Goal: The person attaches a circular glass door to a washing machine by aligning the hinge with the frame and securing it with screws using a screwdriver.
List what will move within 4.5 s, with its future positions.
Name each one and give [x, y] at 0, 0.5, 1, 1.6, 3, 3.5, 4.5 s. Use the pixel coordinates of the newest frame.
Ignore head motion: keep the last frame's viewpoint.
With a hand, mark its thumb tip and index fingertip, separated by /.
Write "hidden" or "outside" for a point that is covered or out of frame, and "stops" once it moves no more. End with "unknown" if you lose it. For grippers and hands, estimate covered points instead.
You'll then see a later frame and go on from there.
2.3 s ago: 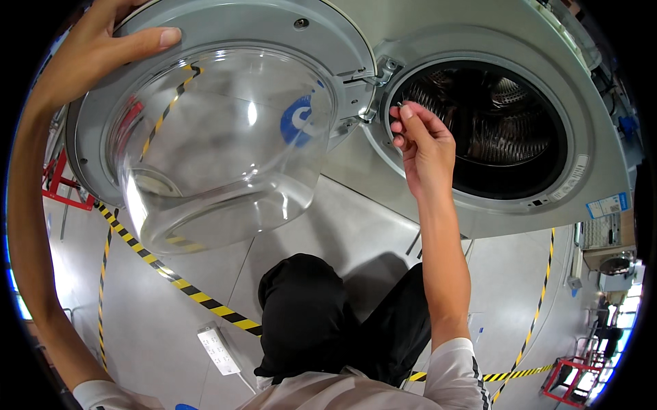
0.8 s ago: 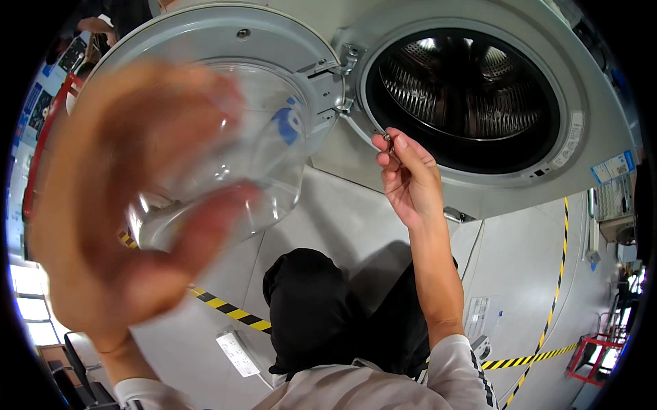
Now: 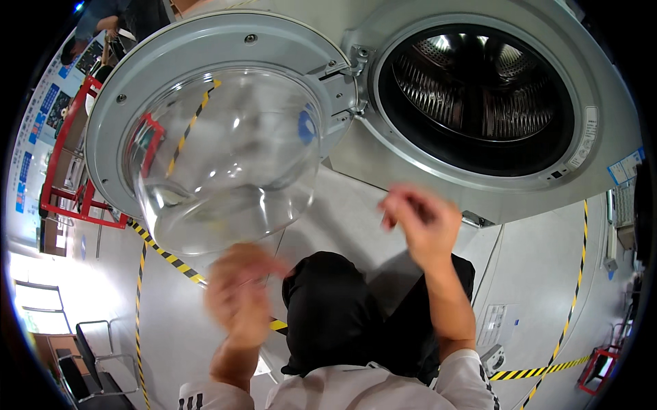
round glass washer door: [218, 128] [221, 126] [220, 126] [234, 97] [237, 85] [212, 71] [212, 71]
left hand: [250, 286]/[258, 271] [130, 234]/[132, 221] [126, 209]/[129, 202] [135, 138]/[140, 136] [125, 121]/[124, 118] [354, 211]/[360, 202] unknown
right hand: [391, 197]/[392, 184] [372, 97]/[387, 87] [371, 96]/[387, 103] [374, 96]/[388, 104] [369, 98]/[387, 89] [375, 198]/[367, 214] unknown

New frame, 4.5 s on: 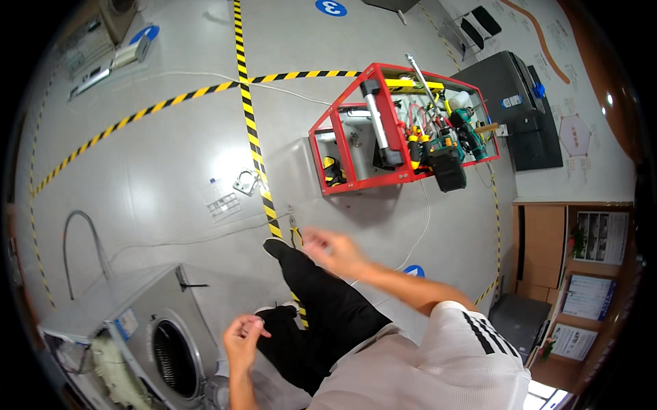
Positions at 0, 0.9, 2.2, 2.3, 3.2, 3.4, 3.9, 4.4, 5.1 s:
yellow and black screwdriver: [415, 151] [409, 147] outside outside outside outside [250, 395] [236, 390] [232, 391]
small metal screw: hidden [263, 366] outside outside outside outside [219, 400] [205, 395] [203, 396]
small metal screw: hidden hidden outside outside outside outside [232, 406] [217, 398] [216, 399]
left hand: [258, 321]/[257, 319] [253, 368]/[258, 366] outside outside outside outside [215, 402]/[215, 397] [203, 397]/[204, 393] [202, 399]/[204, 394]
right hand: [308, 249]/[307, 233] [406, 154]/[405, 147] outside outside outside outside [269, 393]/[264, 386] [256, 390]/[249, 384] [251, 390]/[243, 385]

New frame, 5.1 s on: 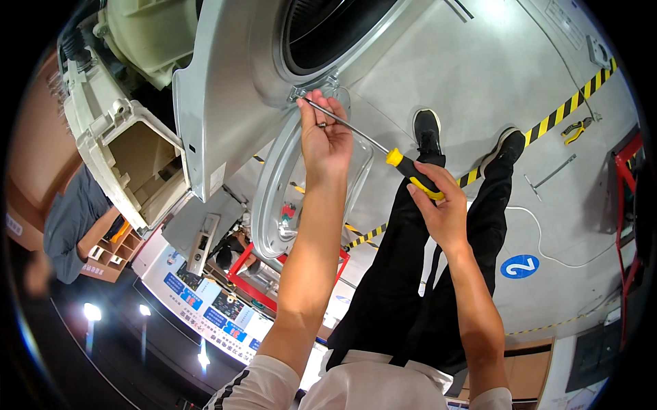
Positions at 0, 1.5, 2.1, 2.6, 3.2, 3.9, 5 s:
left hand: [296, 101]/[310, 95] [335, 111]/[347, 107] [343, 118]/[353, 120] [347, 118]/[359, 125] [348, 121]/[359, 129] [348, 120]/[358, 128] [344, 126]/[353, 125]
right hand: [414, 188]/[418, 166] [442, 172]/[418, 196] [410, 186]/[422, 171] [404, 191]/[412, 182] [425, 174]/[414, 176] [420, 175]/[412, 183] [421, 178]/[403, 197]

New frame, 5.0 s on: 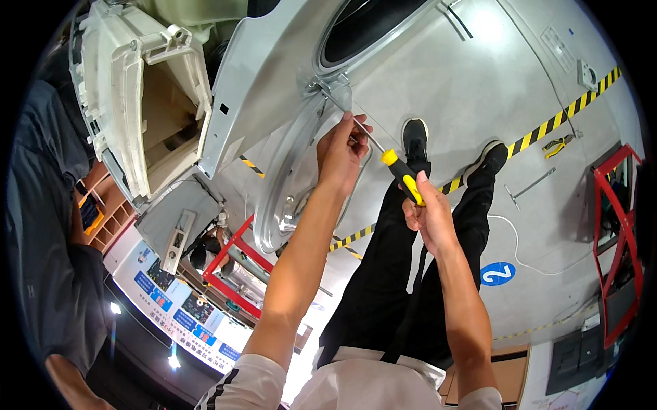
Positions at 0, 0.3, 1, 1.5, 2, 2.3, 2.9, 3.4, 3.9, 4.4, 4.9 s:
yellow and black screwdriver: [380, 148] [418, 166] [441, 188] [442, 188] [440, 186] [434, 187] [429, 189] [435, 188] [438, 188] [429, 177] [441, 185]
small metal screw: hidden hidden [370, 129] [375, 131] [372, 130] [371, 130] [369, 119] [373, 118] [374, 113] [378, 114] [374, 117]
left hand: [355, 120]/[362, 120] [349, 126]/[355, 118] [361, 124]/[371, 124] [362, 123]/[374, 125] [360, 122]/[371, 122] [358, 122]/[371, 122] [360, 119]/[369, 119] [363, 117]/[372, 117] [363, 114]/[376, 111] [373, 124]/[386, 118] [363, 116]/[375, 113]
right hand: [425, 173]/[404, 191] [461, 198]/[450, 208] [477, 220]/[469, 216] [475, 224]/[473, 214] [471, 223]/[473, 212] [462, 225]/[469, 211] [455, 231]/[462, 216] [462, 230]/[465, 216] [463, 230]/[467, 215] [448, 226]/[465, 204] [463, 232]/[478, 211]

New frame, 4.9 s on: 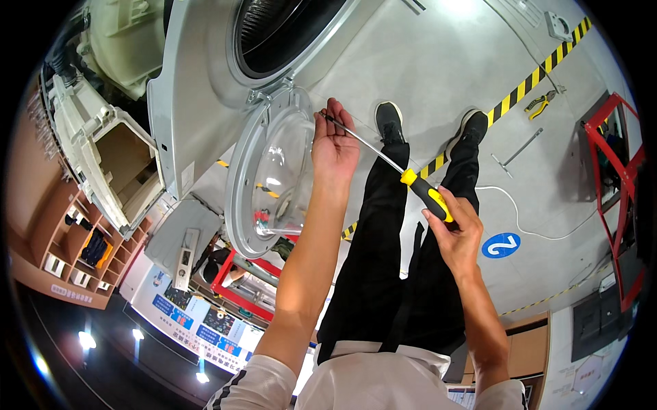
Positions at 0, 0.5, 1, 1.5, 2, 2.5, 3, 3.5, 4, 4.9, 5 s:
yellow and black screwdriver: [397, 168] [395, 167] [383, 139] [369, 119] [357, 115] [354, 107] [350, 105] [349, 107] [345, 114] [345, 110] [346, 108]
small metal screw: [323, 114] [324, 115] [318, 102] [305, 94] [291, 87] [287, 83] [297, 75] stops
left hand: [313, 115]/[324, 110] [314, 115]/[324, 111] [309, 100]/[321, 94] [298, 94]/[307, 89] [286, 89]/[294, 84] [284, 87]/[293, 80] [295, 88]/[304, 81] [328, 97]/[332, 99] [325, 96]/[330, 100] [323, 90]/[328, 94] [323, 89]/[328, 93]
right hand: [430, 213]/[442, 188] [430, 211]/[439, 187] [411, 170]/[422, 150] [400, 148]/[402, 130] [386, 143]/[385, 123] [387, 134]/[385, 114] [380, 131]/[379, 113] [379, 123]/[386, 115] [382, 124]/[376, 134] stops

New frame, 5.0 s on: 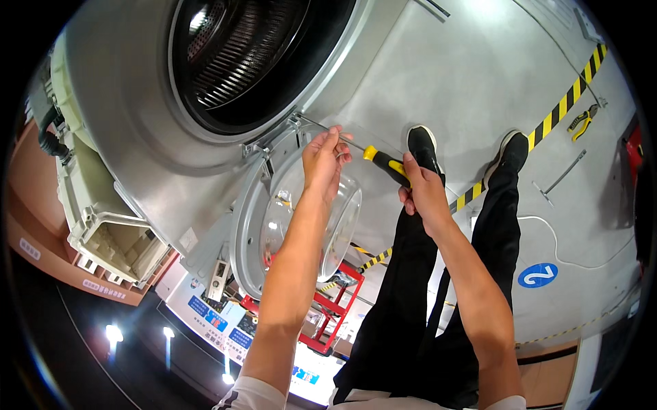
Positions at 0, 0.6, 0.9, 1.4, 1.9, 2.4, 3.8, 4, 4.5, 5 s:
right hand: [397, 165]/[400, 172] [400, 164]/[402, 172] [402, 160]/[403, 161] [397, 175]/[407, 158] [402, 164]/[401, 165] [398, 162]/[393, 177] [400, 166]/[404, 145] [393, 173]/[400, 155] [393, 167]/[398, 160] [387, 176]/[388, 158]

